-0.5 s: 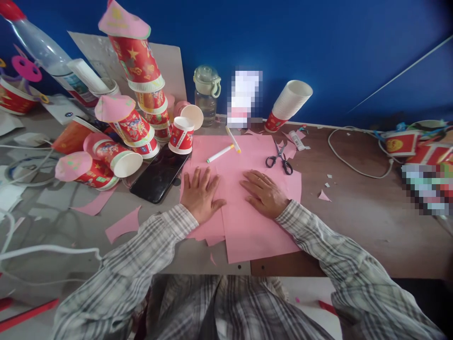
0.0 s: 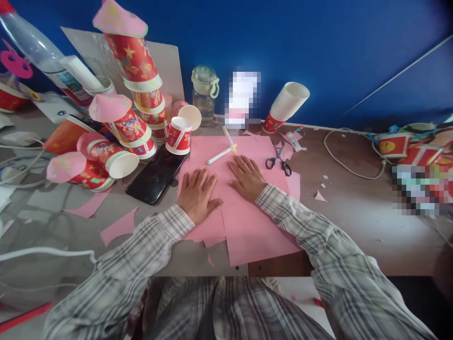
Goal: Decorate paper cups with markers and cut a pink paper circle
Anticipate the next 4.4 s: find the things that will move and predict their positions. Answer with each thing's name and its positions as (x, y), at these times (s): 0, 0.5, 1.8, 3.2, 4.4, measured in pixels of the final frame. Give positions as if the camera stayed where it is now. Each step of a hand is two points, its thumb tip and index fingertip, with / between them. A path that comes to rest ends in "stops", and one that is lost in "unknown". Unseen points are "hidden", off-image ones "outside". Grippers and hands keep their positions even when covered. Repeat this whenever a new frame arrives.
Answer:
white marker with yellow cap: (220, 155) (220, 155) hidden (243, 159) (246, 160)
small yellow marker cap: hidden hidden hidden (336, 212) (339, 221)
left hand: (222, 200)/(216, 177) (219, 198)/(212, 175) (252, 221)/(255, 211) (239, 211)/(239, 192) (241, 214)/(241, 194)
right hand: (226, 180)/(228, 163) (229, 195)/(230, 176) (237, 188)/(234, 173) (254, 167)/(250, 151) (322, 211)/(322, 207)

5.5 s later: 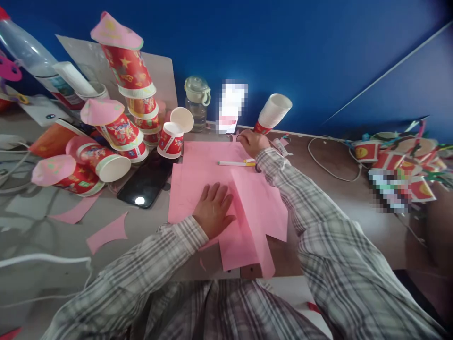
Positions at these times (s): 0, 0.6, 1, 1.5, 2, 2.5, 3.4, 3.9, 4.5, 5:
large pink paper sheet: (244, 213) (242, 228) (241, 221) (246, 206) (246, 207) (246, 207) (246, 207) (246, 207) (247, 207) (241, 204)
thin tape ring: hidden hidden hidden (101, 197) (102, 199) (120, 194) (240, 192) (235, 200) (245, 195) (248, 190)
left hand: (229, 214)/(231, 196) (225, 213)/(224, 200) (131, 200)/(135, 188) (112, 202)/(117, 198) (104, 214)/(109, 218) (111, 223)/(141, 203) (230, 203)/(235, 206) (220, 196)/(219, 191) (220, 204)/(218, 194) (227, 229)/(226, 211)
right hand: (238, 137)/(238, 139) (241, 235)/(228, 221) (242, 224)/(231, 207) (250, 209)/(236, 197) (248, 210)/(235, 197) (246, 209)/(234, 196) (249, 188)/(240, 181) (244, 190)/(237, 183) (240, 211)/(236, 184) (247, 205)/(240, 186)

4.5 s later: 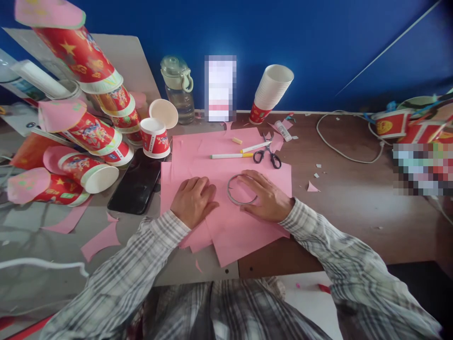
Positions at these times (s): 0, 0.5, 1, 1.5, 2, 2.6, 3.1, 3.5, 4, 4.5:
large pink paper sheet: (244, 204) (238, 200) (228, 198) (230, 196) (227, 193) (225, 197) stops
thin tape ring: (242, 190) (246, 184) (238, 176) (242, 170) (252, 210) (238, 185) (233, 191) (232, 187) (226, 204) (221, 212)
left hand: (216, 201)/(213, 191) (225, 227)/(223, 208) (227, 227)/(227, 211) (209, 214)/(217, 195) (216, 213)/(216, 190) (212, 203)/(203, 205) (209, 213)/(211, 195) (207, 207)/(211, 185) (203, 192)/(210, 180) (206, 195)/(211, 179)
right hand: (237, 207)/(232, 179) (246, 199)/(237, 180) (241, 190)/(227, 178) (240, 187)/(229, 168) (258, 230)/(233, 204) (237, 204)/(229, 182) (234, 209)/(223, 190) (235, 203)/(224, 186) (226, 224)/(217, 204) (218, 232)/(211, 209)

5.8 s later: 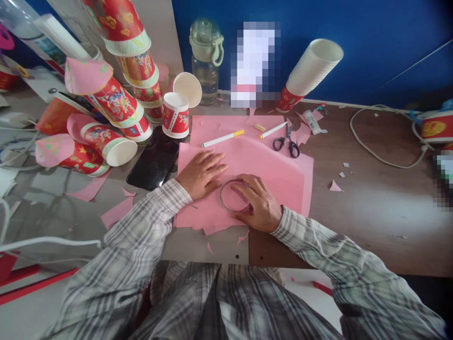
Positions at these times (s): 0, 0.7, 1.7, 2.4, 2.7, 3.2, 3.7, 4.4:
left hand: (220, 182)/(227, 167) (221, 184)/(227, 166) (219, 178)/(226, 165) (228, 188)/(229, 165) (227, 189)/(228, 163) (227, 190)/(228, 162) (225, 178)/(228, 162) (223, 174)/(228, 161)
right hand: (228, 213)/(228, 186) (228, 214)/(227, 187) (228, 215)/(229, 187) (234, 221)/(231, 180) (235, 215)/(230, 184) stops

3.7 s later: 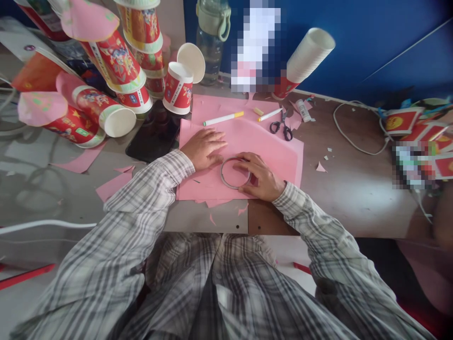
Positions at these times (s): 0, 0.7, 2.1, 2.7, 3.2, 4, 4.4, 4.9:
left hand: (224, 158)/(226, 144) (222, 155)/(226, 144) (230, 153)/(234, 138) (230, 186)/(237, 162) (228, 189)/(236, 166) (228, 177)/(237, 168) (229, 177)/(239, 168) (227, 184)/(238, 169)
right hand: (235, 191)/(230, 168) (235, 191)/(231, 170) (235, 192)/(235, 175) (233, 192)/(234, 177) (233, 192)/(233, 179) (246, 117)/(234, 110) (233, 117)/(226, 118) (239, 118)/(232, 116)

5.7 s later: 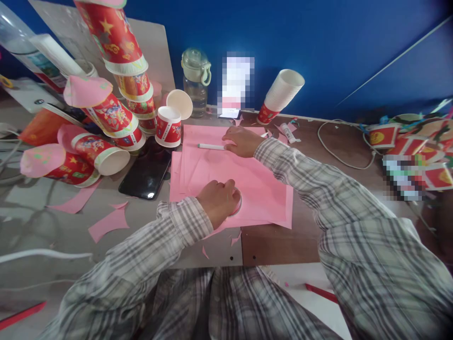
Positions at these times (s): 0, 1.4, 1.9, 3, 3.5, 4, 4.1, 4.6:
uncapped white and yellow marker: hidden (254, 141) (295, 114) (267, 211) (265, 213) (264, 215) stops
left hand: (223, 210)/(232, 195) (222, 210)/(232, 196) (223, 214)/(231, 194) (216, 206)/(227, 188) (217, 208)/(225, 190) stops
right hand: (224, 145)/(221, 141) (253, 139)/(254, 140) (278, 123)/(283, 121) (259, 216)/(259, 210) (256, 220)/(256, 213) (255, 221)/(255, 215) stops

